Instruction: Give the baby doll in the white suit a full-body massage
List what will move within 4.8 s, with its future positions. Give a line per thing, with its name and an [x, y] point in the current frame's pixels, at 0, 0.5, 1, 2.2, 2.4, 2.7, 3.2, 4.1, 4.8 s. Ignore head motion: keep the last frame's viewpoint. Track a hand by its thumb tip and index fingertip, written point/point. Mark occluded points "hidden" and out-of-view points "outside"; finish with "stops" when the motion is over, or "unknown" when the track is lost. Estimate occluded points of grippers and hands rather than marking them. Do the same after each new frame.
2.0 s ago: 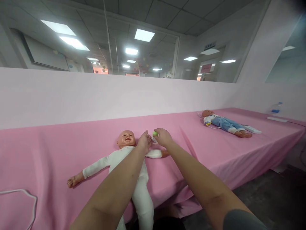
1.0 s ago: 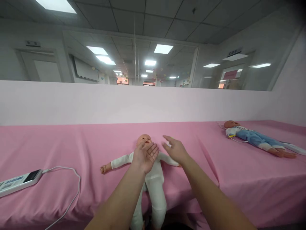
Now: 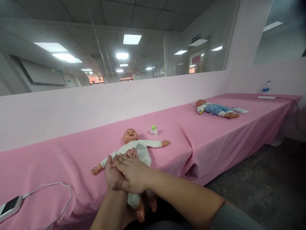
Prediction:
baby doll in white suit: [136, 153] [136, 153] [136, 153] [135, 160] stops
right hand: [108, 192]/[113, 158] [103, 208]/[107, 166] [112, 219]/[112, 173] [137, 151]/[135, 143] [140, 145]/[138, 142] [140, 145]/[138, 142] [142, 147]/[139, 142] [136, 150]/[137, 142] [140, 146]/[137, 142]

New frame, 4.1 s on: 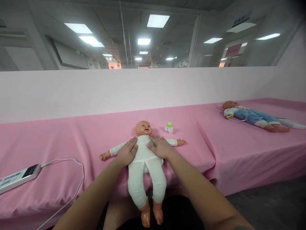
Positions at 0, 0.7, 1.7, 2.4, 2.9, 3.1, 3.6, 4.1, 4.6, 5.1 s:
left hand: [137, 146]/[137, 139] [148, 148]/[149, 141] [138, 144]/[137, 138] [138, 144]/[137, 138] [144, 157]/[146, 146] [152, 161]/[157, 151] [139, 144]/[137, 138] [136, 143]/[137, 137] [136, 144]/[136, 138] [155, 159]/[158, 149]
right hand: [147, 145]/[149, 137] [152, 141]/[149, 137] [149, 167]/[143, 157] [148, 144]/[148, 137] [154, 139]/[153, 139] [155, 139]/[153, 139] [154, 142]/[153, 137] [138, 168]/[134, 154] [151, 142]/[151, 136] [155, 140]/[153, 138]

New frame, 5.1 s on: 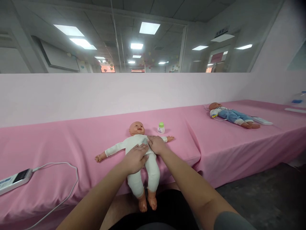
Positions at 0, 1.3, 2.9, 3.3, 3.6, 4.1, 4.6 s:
left hand: [148, 156]/[151, 147] [131, 146]/[130, 140] unknown
right hand: [148, 139]/[146, 138] [149, 153]/[145, 146] [172, 190]/[166, 183] [173, 197]/[167, 190] [174, 201]/[166, 194] [171, 211]/[164, 205] outside

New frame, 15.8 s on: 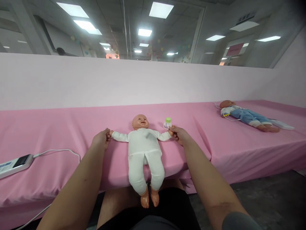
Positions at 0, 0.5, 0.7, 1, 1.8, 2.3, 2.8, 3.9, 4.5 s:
left hand: [109, 130]/[109, 131] [109, 134]/[108, 131] [109, 133]/[108, 131] [108, 133]/[109, 132] [107, 131]/[109, 131] [113, 131]/[113, 130] [121, 128]/[119, 126] [120, 131]/[118, 131] [120, 130]/[118, 130]
right hand: [169, 128]/[171, 130] [170, 128]/[169, 130] [169, 129]/[169, 130] [169, 127]/[169, 130] [169, 127]/[170, 129] [168, 129]/[168, 128] [166, 124]/[169, 121] [167, 129]/[169, 126] [165, 130]/[168, 126]

